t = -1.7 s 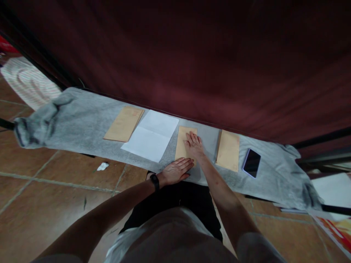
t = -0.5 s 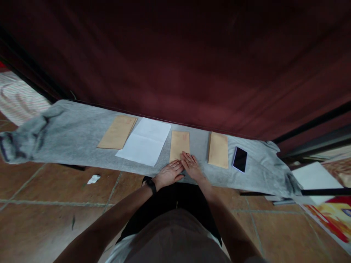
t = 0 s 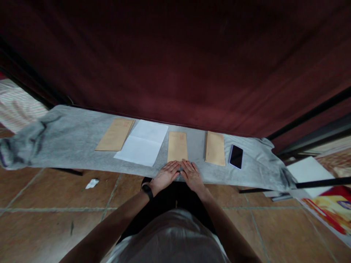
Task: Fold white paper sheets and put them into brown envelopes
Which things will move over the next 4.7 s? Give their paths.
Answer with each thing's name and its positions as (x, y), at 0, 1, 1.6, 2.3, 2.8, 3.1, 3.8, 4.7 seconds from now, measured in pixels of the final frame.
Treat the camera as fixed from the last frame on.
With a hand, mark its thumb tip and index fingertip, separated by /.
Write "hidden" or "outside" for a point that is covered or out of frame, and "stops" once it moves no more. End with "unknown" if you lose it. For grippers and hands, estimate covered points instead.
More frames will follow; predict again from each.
left hand: (178, 174)/(181, 166) (175, 171)/(176, 165) (175, 167)/(178, 163) (179, 161)/(179, 159) (185, 147)/(185, 140) (186, 143)/(185, 136) (184, 156)/(186, 149) (175, 170)/(183, 162)
right hand: (182, 172)/(180, 163) (185, 172)/(181, 165) (185, 168)/(181, 164) (185, 167)/(180, 163) (184, 166)/(180, 162) stops

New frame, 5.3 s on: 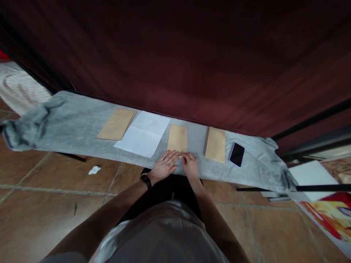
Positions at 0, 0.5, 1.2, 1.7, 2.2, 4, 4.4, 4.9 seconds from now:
brown envelope: (177, 141) (177, 141) (178, 141) (177, 141) (178, 141) (185, 144) (181, 143) (181, 143)
left hand: (175, 166)/(181, 157) (177, 168)/(179, 156) (177, 167)/(179, 156) (176, 167)/(178, 156) (175, 165)/(177, 156) (178, 159)/(179, 151) (173, 159)/(175, 153) (187, 163)/(189, 154)
right hand: (184, 158)/(180, 156) (179, 165)/(177, 157) (181, 164)/(180, 157) (178, 165)/(179, 157) (179, 165)/(179, 157) (185, 157)/(182, 162) (184, 163)/(184, 155) (183, 167)/(184, 156)

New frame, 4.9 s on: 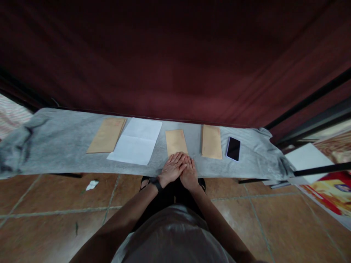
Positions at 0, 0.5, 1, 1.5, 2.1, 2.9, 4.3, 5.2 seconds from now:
brown envelope: (177, 146) (177, 146) (177, 148) (177, 146) (177, 147) (177, 144) (211, 142) (212, 142)
left hand: (185, 165)/(186, 156) (185, 153)/(187, 146) (182, 141)/(182, 134) (182, 153)/(185, 145) (178, 171)/(182, 161) (179, 171)/(182, 160) (164, 165)/(164, 155) (140, 160)/(135, 165)
right hand: (182, 170)/(182, 159) (179, 168)/(183, 159) (179, 168)/(182, 156) (179, 167)/(182, 157) (183, 163)/(187, 154) (191, 156)/(189, 154) (206, 159)/(205, 154) (191, 163)/(188, 158)

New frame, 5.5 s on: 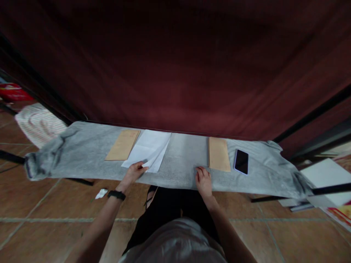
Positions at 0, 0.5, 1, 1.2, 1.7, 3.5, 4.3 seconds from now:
white paper sheet: (148, 150) (166, 152) (187, 161) (186, 160) (187, 160) (185, 158) (192, 146)
left hand: (149, 168)/(144, 170) (178, 174)/(180, 172) (200, 189)/(200, 187) (195, 185)/(196, 183) (186, 180)/(190, 170) unknown
right hand: (198, 174)/(195, 169) (200, 171)/(196, 168) (202, 167)/(199, 166) (200, 164)/(197, 161) (185, 172)/(184, 164) (194, 154)/(196, 149) (210, 147)/(209, 146)

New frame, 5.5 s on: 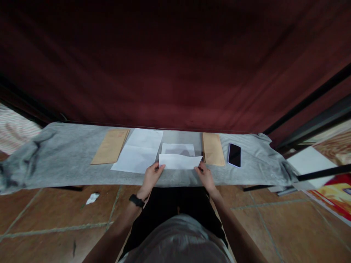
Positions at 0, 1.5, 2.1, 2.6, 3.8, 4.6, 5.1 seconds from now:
left hand: (165, 167)/(164, 169) (166, 164)/(164, 170) (167, 158)/(164, 160) (167, 157)/(163, 157) (177, 162)/(173, 153) stops
right hand: (196, 168)/(195, 164) (193, 167)/(194, 168) (193, 162)/(197, 158) (186, 160)/(187, 153) (187, 158)/(190, 151) (185, 154)/(188, 147) (182, 165)/(183, 157)

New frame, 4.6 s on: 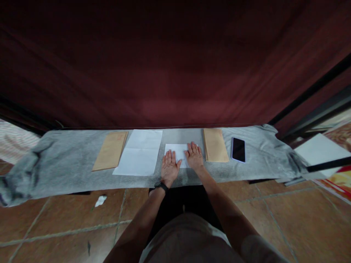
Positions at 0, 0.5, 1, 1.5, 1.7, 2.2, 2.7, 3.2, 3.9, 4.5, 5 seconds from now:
white paper sheet: (181, 155) (182, 155) (181, 155) (182, 155) (181, 155) (181, 155) (181, 155) (180, 164) (180, 160) stops
left hand: (180, 161)/(174, 152) (180, 161)/(173, 152) (190, 157)/(188, 149) (180, 151)/(176, 144) (176, 153)/(170, 145) (172, 164)/(167, 156) (169, 163)/(166, 154) (169, 165)/(172, 158) (167, 155)/(168, 152) (170, 165)/(167, 156) (167, 168)/(171, 164)
right hand: (186, 152)/(189, 144) (184, 165)/(185, 156) (187, 166)/(186, 156) (185, 164)/(185, 155) (185, 164)/(185, 155) (185, 164)/(185, 155) (185, 165)/(185, 156) (192, 157)/(194, 149) (189, 160)/(188, 160) (191, 167)/(186, 162) (192, 176)/(184, 169)

